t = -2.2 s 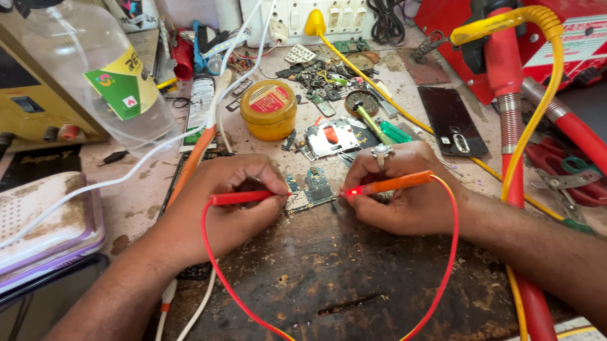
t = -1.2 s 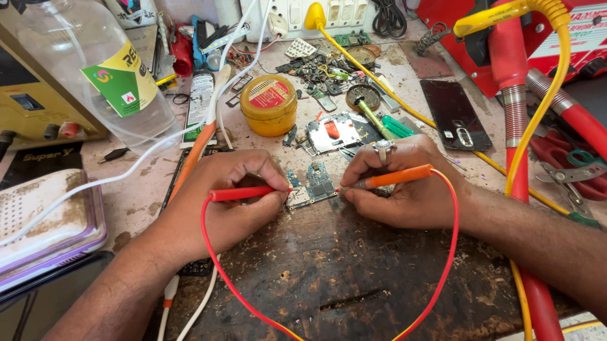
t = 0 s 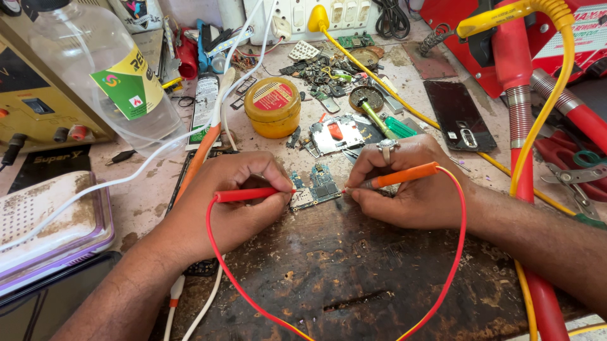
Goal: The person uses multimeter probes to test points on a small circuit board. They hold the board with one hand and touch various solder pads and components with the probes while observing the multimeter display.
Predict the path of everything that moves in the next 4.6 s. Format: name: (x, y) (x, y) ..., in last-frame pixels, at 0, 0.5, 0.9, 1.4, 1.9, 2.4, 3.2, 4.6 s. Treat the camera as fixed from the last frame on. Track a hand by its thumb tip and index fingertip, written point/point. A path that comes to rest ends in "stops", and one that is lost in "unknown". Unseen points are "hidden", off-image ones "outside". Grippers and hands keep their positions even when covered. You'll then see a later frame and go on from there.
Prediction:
right hand: (358, 195)/(361, 189) (356, 197)/(363, 191) (358, 197)/(364, 190) (357, 196)/(362, 188) (354, 196)/(361, 189) (356, 195)/(363, 188) (354, 187)/(357, 177) (358, 181)/(363, 174)

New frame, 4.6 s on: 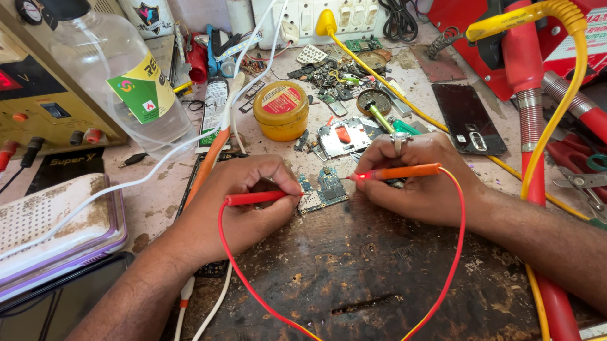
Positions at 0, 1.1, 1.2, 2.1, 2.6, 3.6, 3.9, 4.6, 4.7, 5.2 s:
right hand: (365, 184)/(371, 177) (357, 192)/(358, 180) (358, 192)/(359, 181) (356, 191)/(358, 179) (356, 193)/(359, 183) (356, 193)/(362, 184) (356, 193)/(359, 184) (362, 187)/(368, 182) (363, 187)/(368, 183) (357, 189)/(361, 180)

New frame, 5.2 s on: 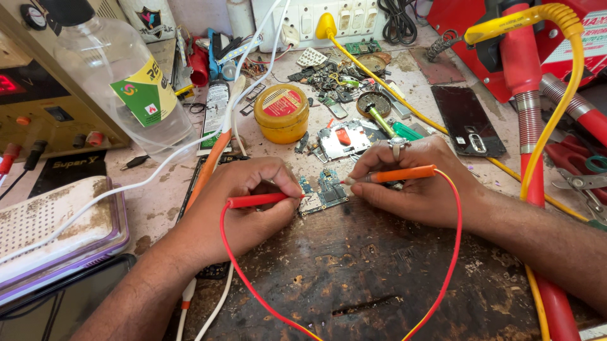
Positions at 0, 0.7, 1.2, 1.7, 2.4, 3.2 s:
red test probe: (258, 200) (258, 200) (260, 201) (261, 202) (290, 214) (301, 244)
orange test probe with LED: (394, 175) (393, 176) (391, 176) (391, 179) (362, 210) (346, 250)
small circuit board: (322, 194) (322, 194) (322, 194) (322, 194) (322, 194) (327, 206)
left hand: (295, 206)/(292, 201) (295, 207)/(292, 201) (295, 207)/(293, 200) (301, 206)/(292, 203) (327, 213)/(323, 153) (329, 222)/(340, 182)
right hand: (358, 191)/(361, 182) (357, 192)/(362, 183) (358, 192)/(363, 186) (357, 193)/(361, 186) (351, 223)/(336, 171) (356, 227)/(344, 210)

